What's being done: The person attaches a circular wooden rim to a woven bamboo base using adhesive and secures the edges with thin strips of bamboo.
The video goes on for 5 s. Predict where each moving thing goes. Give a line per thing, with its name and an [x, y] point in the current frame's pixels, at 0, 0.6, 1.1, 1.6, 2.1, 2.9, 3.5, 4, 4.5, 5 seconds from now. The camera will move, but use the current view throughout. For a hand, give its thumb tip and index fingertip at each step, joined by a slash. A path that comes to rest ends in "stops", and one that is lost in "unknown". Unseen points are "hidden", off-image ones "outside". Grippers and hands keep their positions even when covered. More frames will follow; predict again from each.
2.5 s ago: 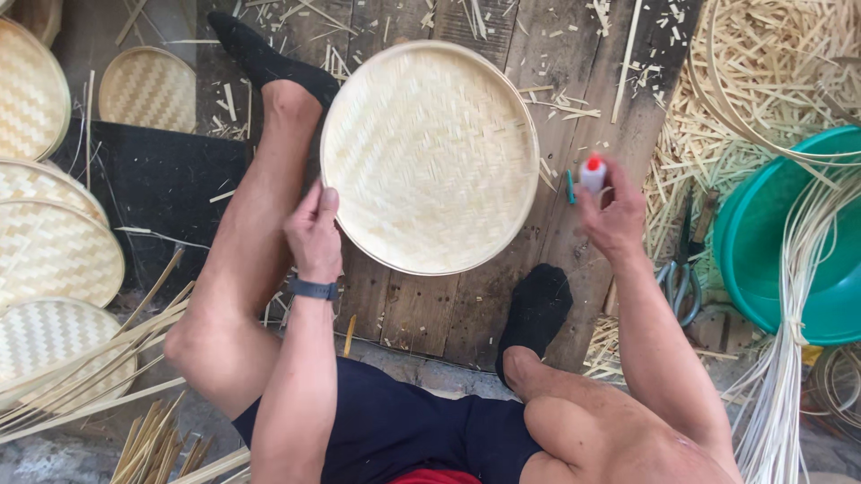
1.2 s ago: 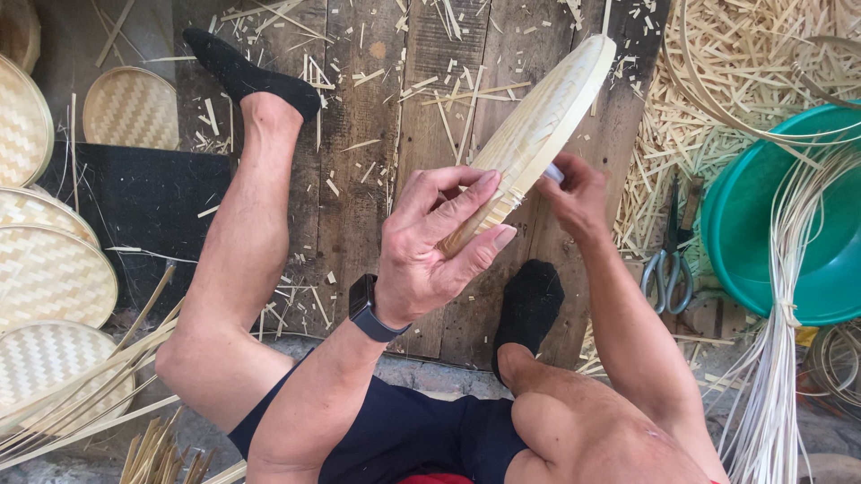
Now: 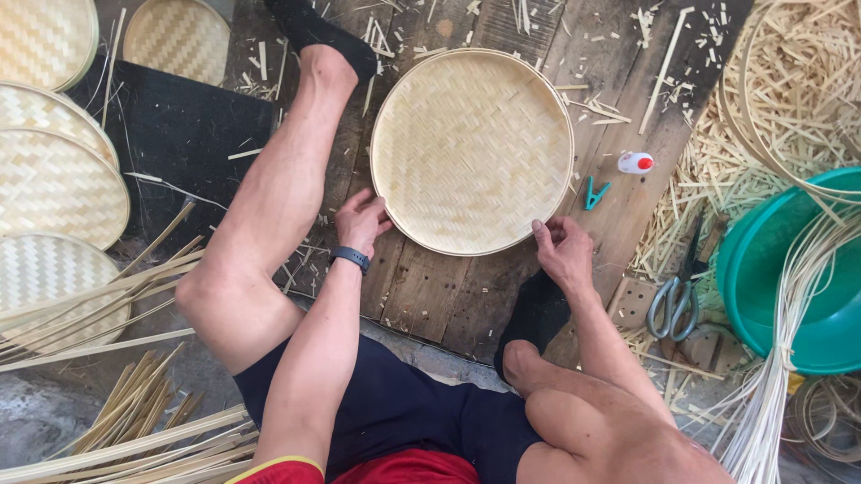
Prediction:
left hand: [385, 206]/[378, 199] [454, 256]/[451, 241] [460, 251]/[450, 241] [410, 208]/[401, 192] [418, 214]/[418, 203] [416, 207]/[414, 195] [215, 7]/outside [188, 328]/[179, 329] [169, 161]/[148, 144] outside
right hand: [540, 224]/[550, 224] [492, 254]/[499, 238] [488, 249]/[503, 241] [541, 214]/[547, 210] [550, 206]/[553, 211] outside [511, 285]/[507, 279] [558, 264]/[550, 257] [553, 275]/[544, 272] [616, 225]/[669, 209]

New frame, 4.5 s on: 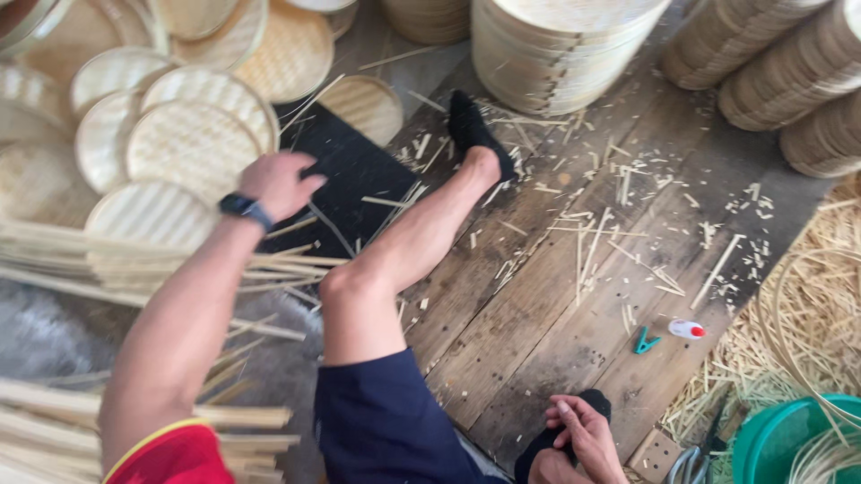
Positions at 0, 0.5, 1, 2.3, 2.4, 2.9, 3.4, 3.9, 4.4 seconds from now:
round woven bamboo tray base: [572, 11] outside hidden [566, 296] stops
white glue bottle with red cap: [686, 329] [686, 329] [711, 310] [727, 310] stops
thin bamboo hoop: [823, 343] [823, 343] [823, 343] [628, 267] [562, 305] [550, 311] [554, 305] [583, 391] [571, 452]
left hand: [323, 184]/[312, 165] [578, 14]/[578, 10] [592, 34]/[616, 26] [512, 215]/[525, 228] [504, 194]/[519, 208] [508, 242]/[500, 233] [569, 220]/[581, 211] [619, 367]/[620, 369] [578, 454]/[572, 460]
right hand: [563, 405]/[552, 400] [629, 382]/[672, 386] [687, 302]/[704, 298] [693, 415]/[694, 394] [666, 405]/[669, 383] [650, 324]/[655, 320] [652, 302]/[656, 298] [675, 396]/[664, 368] outside/[595, 441]

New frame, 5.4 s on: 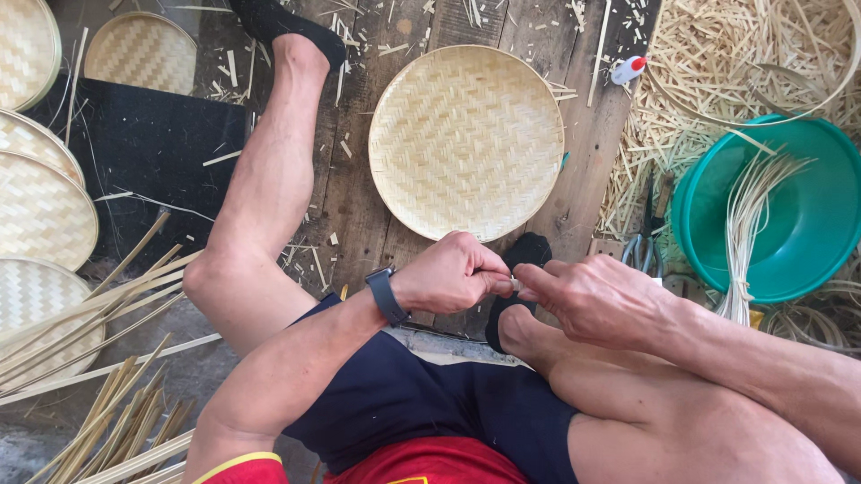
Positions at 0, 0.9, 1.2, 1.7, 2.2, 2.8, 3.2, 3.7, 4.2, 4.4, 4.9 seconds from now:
thin bamboo hoop: [515, 284] [461, 153] [461, 147] [462, 153] [459, 155] [461, 150] [457, 142] [463, 130] stops
small teal plastic clip: [564, 160] hidden hidden hidden [587, 167] [529, 46] [458, 35] [453, 30] stops
left hand: [507, 284]/[511, 289] [429, 67]/[428, 56] [427, 64]/[430, 48] [427, 59]/[429, 42] [427, 59]/[432, 60] [427, 59]/[438, 59] [427, 61]/[435, 53] [427, 65]/[422, 38] [418, 224]/[405, 214] stops
right hand: [539, 304]/[523, 277] [533, 82]/[535, 77] [528, 72]/[533, 69] [559, 176]/[559, 140] [584, 184]/[585, 147] [527, 64]/[533, 33] [462, 47]/[453, 27] [476, 237]/[478, 210] [492, 235]/[493, 227] [495, 232]/[493, 226] [490, 226]/[495, 213]

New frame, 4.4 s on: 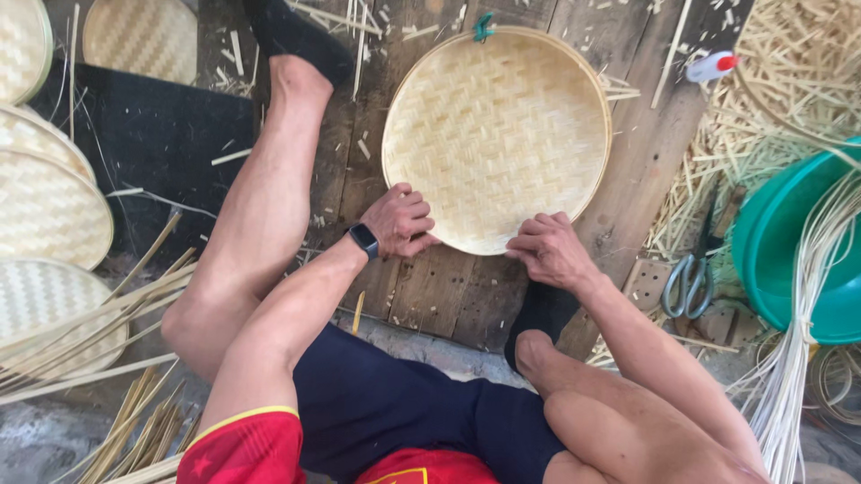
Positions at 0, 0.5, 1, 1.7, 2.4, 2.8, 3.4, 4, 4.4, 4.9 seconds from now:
round woven bamboo tray base: [496, 140] [494, 134] [488, 126] [490, 126] [481, 165] stops
thin bamboo hoop: [495, 142] [492, 136] [485, 129] [488, 127] [466, 179] [472, 189] [498, 324] [515, 338] [540, 335] [517, 276]
small teal plastic clip: [483, 28] [483, 28] [483, 28] [483, 28] [478, 54] [469, 139] stops
left hand: [435, 238]/[420, 229] [431, 233]/[414, 225] [432, 237]/[418, 226] [433, 156]/[418, 135] [440, 70]/[449, 59] [477, 87]/[484, 74] [512, 321]/[509, 308] [514, 317]/[519, 296] [524, 313]/[531, 294] [510, 229]/[509, 201]
right hand: [512, 254]/[511, 247] [507, 243]/[514, 229] [523, 240]/[509, 236] [499, 245]/[501, 237] [483, 50]/[487, 31] [541, 94]/[549, 47] [569, 302]/[549, 268] [574, 307]/[548, 266] [573, 315]/[542, 275] [581, 227]/[569, 196]

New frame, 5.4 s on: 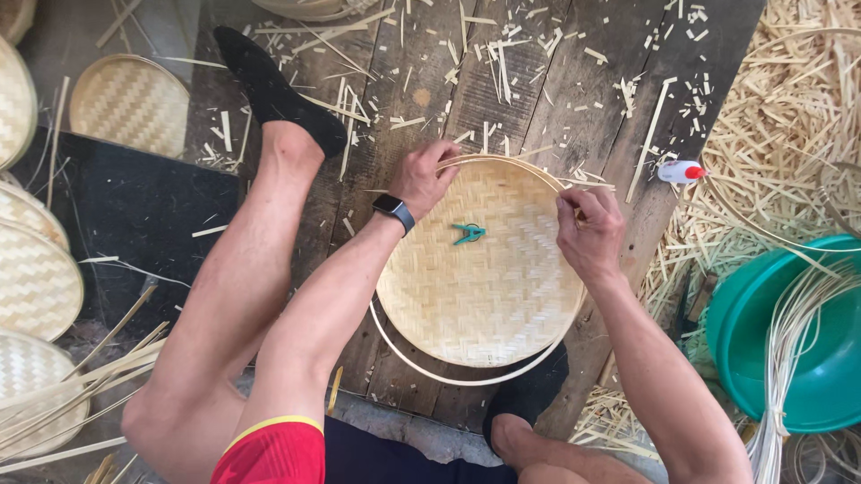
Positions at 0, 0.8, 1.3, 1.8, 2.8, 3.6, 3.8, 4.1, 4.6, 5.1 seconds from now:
round woven bamboo tray base: [480, 261] [480, 261] [480, 261] [480, 261] [480, 261] [486, 231] [487, 225] [487, 214] [483, 214] [483, 207]
thin bamboo hoop: [476, 270] [478, 258] [482, 258] [481, 259] [485, 254] [483, 237] [485, 231] [490, 220] [487, 222] [489, 214]
rusty metal spring clamp: [697, 302] [697, 302] [703, 287] [712, 267] [491, 116] [418, 120] stops
left hand: [456, 169]/[454, 158] [456, 154]/[457, 151] [469, 152]/[463, 148] [461, 156]/[458, 152] [460, 153]/[454, 154] [423, 328]/[405, 309] [427, 319]/[409, 306] [438, 306]/[421, 294] [441, 310]/[428, 291] [441, 306]/[436, 297]
right hand: [561, 203]/[564, 199] [475, 252]/[477, 215] [680, 296]/[722, 282] [709, 261]/[732, 259] [543, 73]/[533, 82] [506, 346]/[508, 336] [508, 339]/[511, 332] [515, 326]/[515, 320] [507, 342]/[511, 317] [535, 325]/[534, 317]

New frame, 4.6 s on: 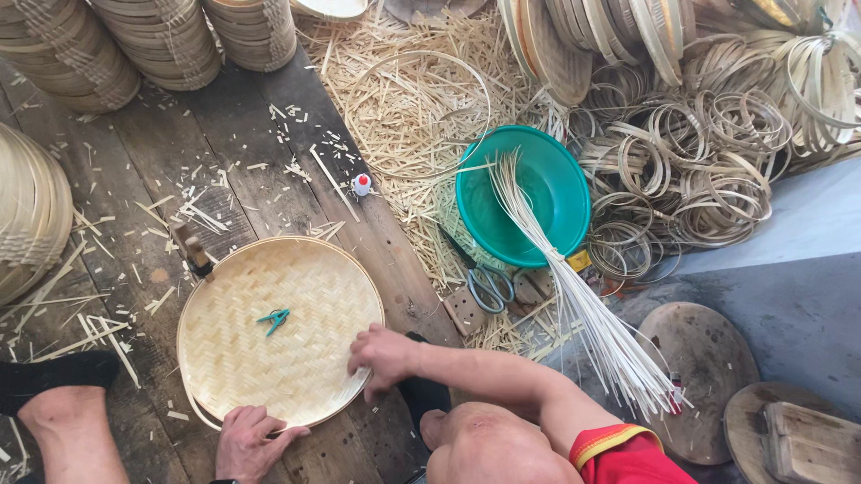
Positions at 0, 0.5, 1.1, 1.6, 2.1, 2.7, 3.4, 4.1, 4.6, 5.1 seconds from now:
round woven bamboo tray base: [281, 332] [275, 328] [282, 320] [278, 318] [291, 313] [301, 325] [307, 330] [300, 330] stops
right hand: [373, 400]/[360, 380] [380, 368]/[373, 363] [354, 382]/[355, 373] [364, 373]/[359, 371] [371, 357]/[352, 336] [204, 311]/[177, 262] [198, 306]/[198, 289] [297, 241]/[296, 234] [342, 257]/[341, 245] [340, 249]/[341, 240]

